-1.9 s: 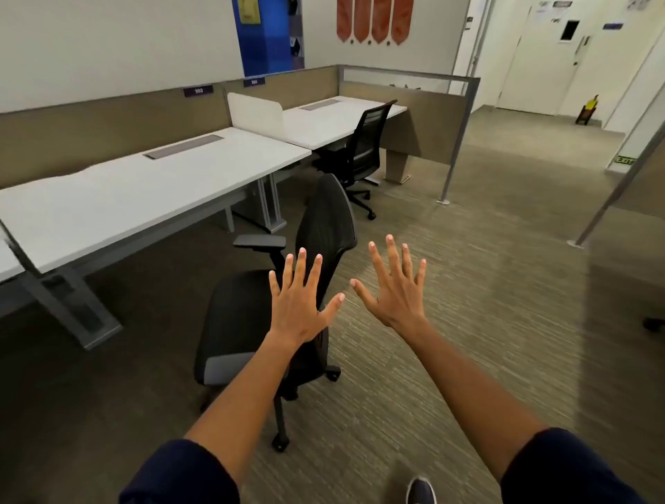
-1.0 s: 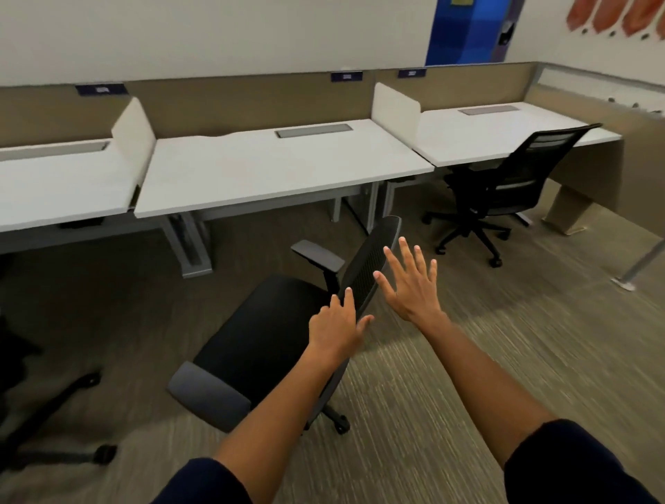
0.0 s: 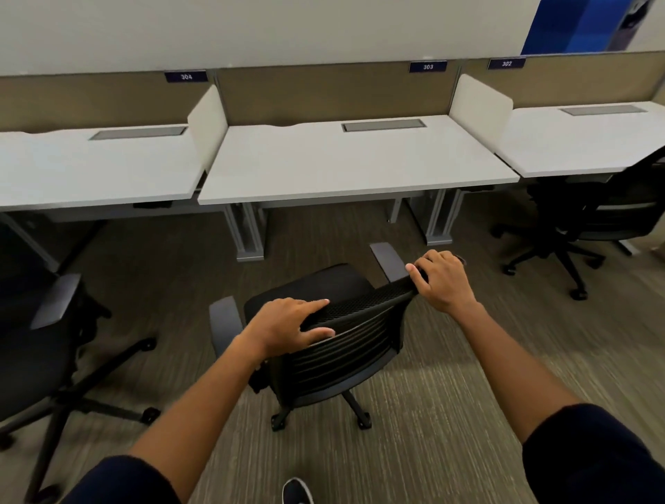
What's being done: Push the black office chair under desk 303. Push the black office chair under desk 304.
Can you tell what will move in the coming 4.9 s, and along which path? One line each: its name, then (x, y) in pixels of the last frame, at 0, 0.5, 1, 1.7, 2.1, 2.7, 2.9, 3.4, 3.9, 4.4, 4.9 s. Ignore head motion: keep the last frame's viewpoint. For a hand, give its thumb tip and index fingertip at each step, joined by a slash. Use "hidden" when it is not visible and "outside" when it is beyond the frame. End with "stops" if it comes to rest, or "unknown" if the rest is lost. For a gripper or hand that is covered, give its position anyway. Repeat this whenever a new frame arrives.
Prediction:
black office chair: (327, 343) (329, 298) (343, 268) (376, 227) (381, 220) (388, 214) stops
left hand: (333, 331)/(329, 295) (278, 235)/(273, 240) (307, 191)/(297, 212) (351, 161)/(337, 179) (345, 164)/(342, 165) (355, 162)/(338, 151) (337, 174)/(318, 162) (219, 209)/(192, 202) (10, 301)/outside outside outside
right hand: (411, 263)/(419, 275) (383, 228)/(397, 248) (390, 201)/(401, 221) (415, 165)/(426, 185) (416, 159)/(425, 179) (387, 158)/(397, 152) (356, 164)/(362, 151) (234, 200)/(237, 175) (47, 269)/(58, 237) outside outside

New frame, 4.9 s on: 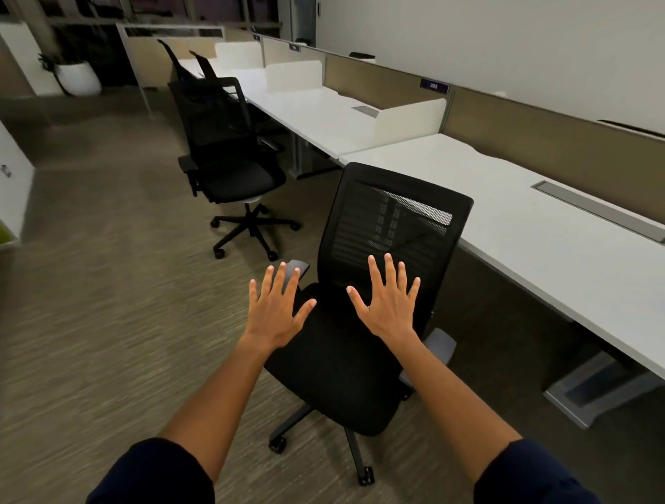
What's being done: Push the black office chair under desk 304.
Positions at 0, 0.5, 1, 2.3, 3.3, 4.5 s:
black office chair: (364, 307) (364, 307) (364, 307) (366, 291) (296, 281) (247, 294)
left hand: (310, 299)/(295, 267) (286, 243)/(285, 220) (322, 219)/(324, 198) (357, 171)/(361, 161) (244, 170)/(226, 176) (225, 212)/(224, 220)
right hand: (352, 289)/(374, 259) (329, 247)/(359, 229) (356, 216)/(386, 203) (373, 172)/(385, 165) (268, 175)/(288, 166) (203, 241)/(208, 274)

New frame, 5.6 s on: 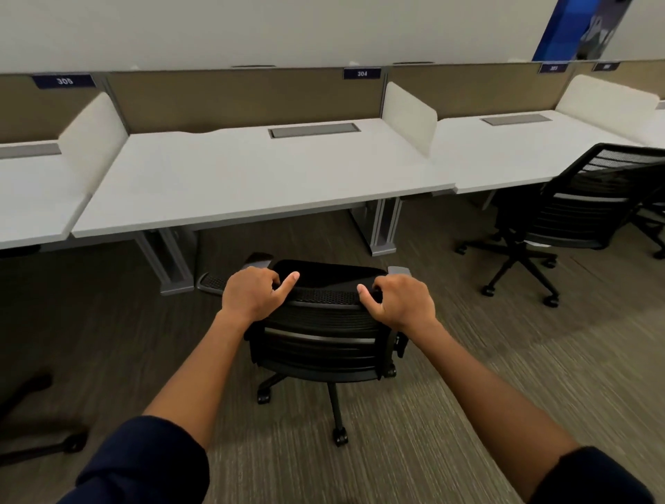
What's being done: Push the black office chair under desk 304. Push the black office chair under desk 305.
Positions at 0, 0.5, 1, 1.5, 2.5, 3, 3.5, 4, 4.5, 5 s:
black office chair: (322, 333) (320, 292) (320, 271) (322, 267) (238, 293) stops
left hand: (296, 274)/(272, 298) (286, 209)/(270, 232) (281, 179)/(274, 197) (292, 188)/(284, 189) (125, 340)/(79, 332) outside outside outside unknown
right hand: (360, 285)/(382, 298) (343, 221)/(367, 239) (333, 190)/(353, 210) (341, 185)/(353, 192) (149, 308)/(147, 272) outside outside outside outside outside

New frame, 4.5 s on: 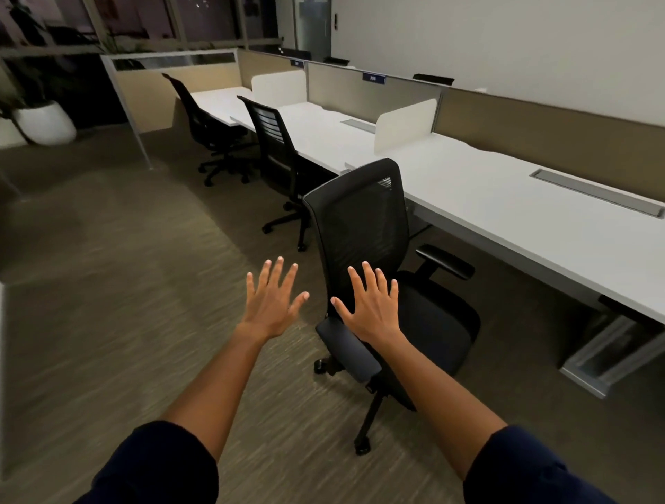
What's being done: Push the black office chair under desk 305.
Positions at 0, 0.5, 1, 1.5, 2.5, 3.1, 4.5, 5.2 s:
black office chair: (390, 291) (390, 291) (390, 291) (384, 284) (367, 304) (370, 316) (443, 271) (469, 257)
left hand: (305, 292)/(292, 263) (296, 235)/(292, 213) (318, 196)/(317, 178) (349, 192)/(360, 182) (350, 212)/(335, 223) (359, 234)/(342, 238) (460, 195)/(437, 205) (477, 191)/(458, 201)
right hand: (334, 297)/(353, 269) (309, 240)/(330, 219) (310, 225)/(334, 206) (317, 233)/(341, 208) (373, 307)/(389, 291) (359, 247)/(384, 264) (489, 213)/(502, 230) (507, 199)/(520, 224)

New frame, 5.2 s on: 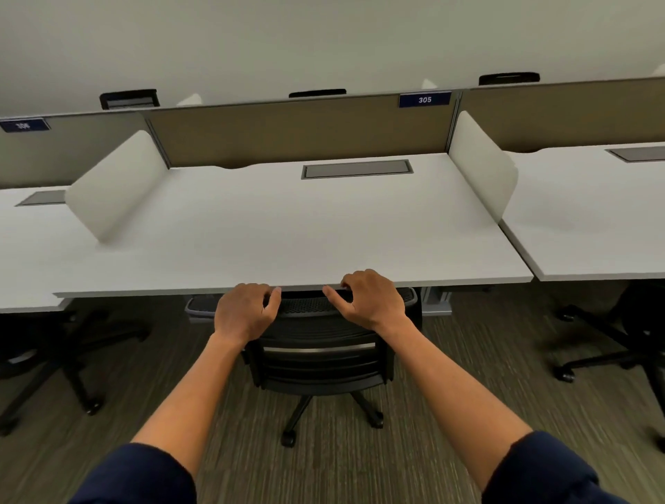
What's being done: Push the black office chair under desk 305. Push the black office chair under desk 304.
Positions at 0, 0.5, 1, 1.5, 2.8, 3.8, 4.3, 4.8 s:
black office chair: (320, 345) (317, 317) (315, 308) (300, 315) (368, 326) stops
left hand: (278, 287)/(263, 313) (276, 263)/(260, 287) (275, 259)/(255, 283) (264, 268)/(240, 295) (254, 272)/(233, 249) (463, 379)/(438, 313) outside outside
right hand: (324, 286)/(352, 296) (322, 261)/(352, 279) (317, 254)/(348, 270) (308, 263)/(335, 283) (307, 261)/(326, 251) (477, 378)/(512, 331) outside outside

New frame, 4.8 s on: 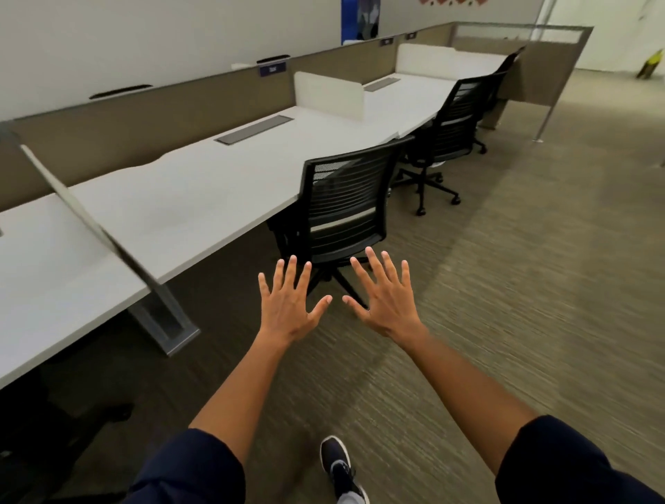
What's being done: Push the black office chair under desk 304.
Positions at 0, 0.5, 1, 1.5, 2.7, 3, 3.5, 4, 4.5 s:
black office chair: (338, 213) (338, 213) (338, 213) (349, 209) (375, 207) (369, 202) (357, 191) (348, 182) (348, 175)
left hand: (328, 295)/(307, 261) (338, 187)/(322, 168) (350, 148)/(333, 135) (352, 149)/(335, 167) (382, 150)/(376, 168) (369, 148)/(363, 167) (355, 144)/(346, 163) (336, 142)/(327, 161) (334, 142)/(325, 160)
right hand: (345, 297)/(356, 261) (356, 196)/(365, 174) (368, 142)/(372, 128) (375, 137)/(391, 150) (400, 140)/(408, 151) (390, 139)/(398, 150) (372, 138)/(384, 146) (356, 134)/(367, 144) (352, 134)/(361, 144)

